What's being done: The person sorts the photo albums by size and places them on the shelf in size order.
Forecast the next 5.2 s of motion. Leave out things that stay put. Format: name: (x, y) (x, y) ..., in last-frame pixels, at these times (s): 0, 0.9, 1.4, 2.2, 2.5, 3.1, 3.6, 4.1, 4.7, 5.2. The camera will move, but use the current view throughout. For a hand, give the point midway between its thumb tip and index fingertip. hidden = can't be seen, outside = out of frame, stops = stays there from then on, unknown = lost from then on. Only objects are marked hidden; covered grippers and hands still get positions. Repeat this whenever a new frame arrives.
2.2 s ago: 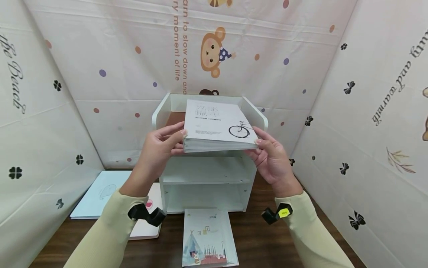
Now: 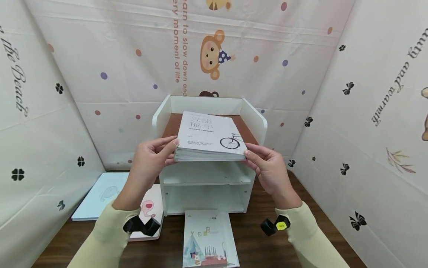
stack of white bicycle-cover albums: (209, 136) (209, 132) (208, 129) (209, 129) (209, 127) stops
right hand: (248, 148) (242, 146) (241, 145) (241, 145) (240, 142) (241, 142) (239, 143) (238, 141) (241, 141) (242, 144)

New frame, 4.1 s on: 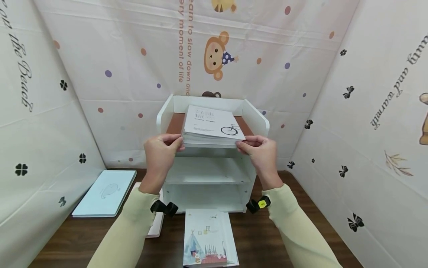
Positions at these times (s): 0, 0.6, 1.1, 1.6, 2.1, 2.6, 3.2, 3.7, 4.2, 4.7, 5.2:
left hand: (183, 137) (182, 140) (180, 145) (180, 158) (178, 172) (175, 181) (169, 192) (163, 201) (157, 207) (150, 213) (141, 216)
right hand: (241, 141) (244, 141) (245, 144) (240, 154) (230, 166) (221, 177) (214, 189) (210, 201) (206, 211) (199, 220) (188, 224)

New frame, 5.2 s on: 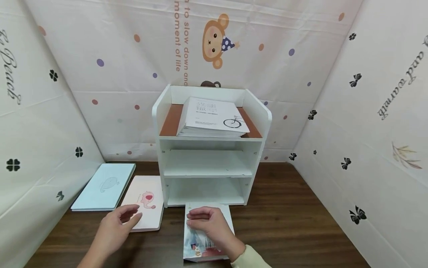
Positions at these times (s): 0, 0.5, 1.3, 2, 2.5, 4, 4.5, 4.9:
left hand: (139, 213) (128, 211) (122, 212) (121, 212) (120, 211) (118, 209) stops
right hand: (188, 220) (180, 218) (171, 211) (160, 212) (160, 210) (156, 212) (157, 208) (155, 206)

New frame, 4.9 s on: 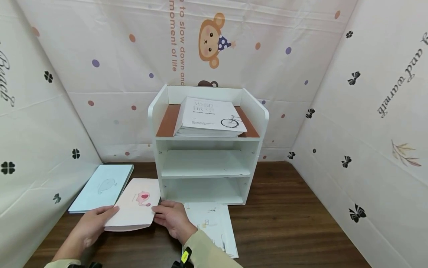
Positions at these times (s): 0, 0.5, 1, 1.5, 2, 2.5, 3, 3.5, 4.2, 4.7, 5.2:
pink elephant album: (135, 204) (136, 203) (136, 203) (134, 205) (134, 206) (134, 207) (133, 208) (131, 209) (128, 211) (128, 212) (126, 214)
left hand: (115, 209) (117, 206) (117, 206) (114, 208) (113, 210) (113, 212) (111, 213) (108, 214) (104, 218) (103, 220) (100, 222)
right hand: (153, 207) (151, 208) (148, 208) (149, 208) (149, 210) (148, 212) (148, 213) (147, 214) (145, 215) (145, 217) (144, 221)

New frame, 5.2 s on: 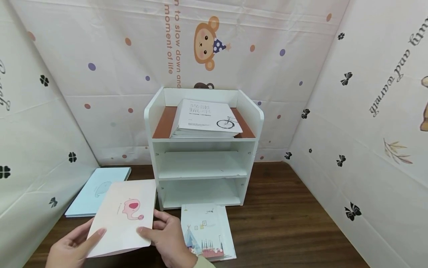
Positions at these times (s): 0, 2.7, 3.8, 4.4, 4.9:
pink elephant album: (123, 217) (119, 226) (132, 223) (139, 220) (145, 219)
right hand: (141, 222) (141, 236) (154, 230) (161, 228) (166, 227)

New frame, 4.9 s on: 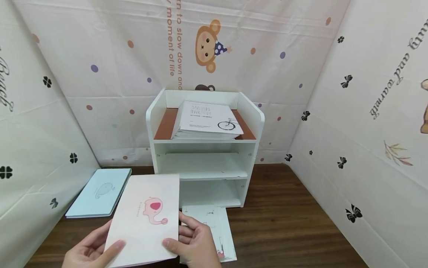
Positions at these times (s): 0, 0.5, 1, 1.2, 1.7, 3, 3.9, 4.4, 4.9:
pink elephant album: (146, 220) (150, 218) (155, 217) (158, 216) (166, 214) (180, 211) (183, 203) (183, 194) (183, 189)
left hand: (118, 229) (124, 227) (130, 227) (133, 226) (141, 223) (157, 221) (161, 212) (162, 202) (163, 196)
right hand: (167, 228) (173, 225) (179, 224) (182, 224) (190, 223) (204, 221) (206, 211) (205, 204) (204, 197)

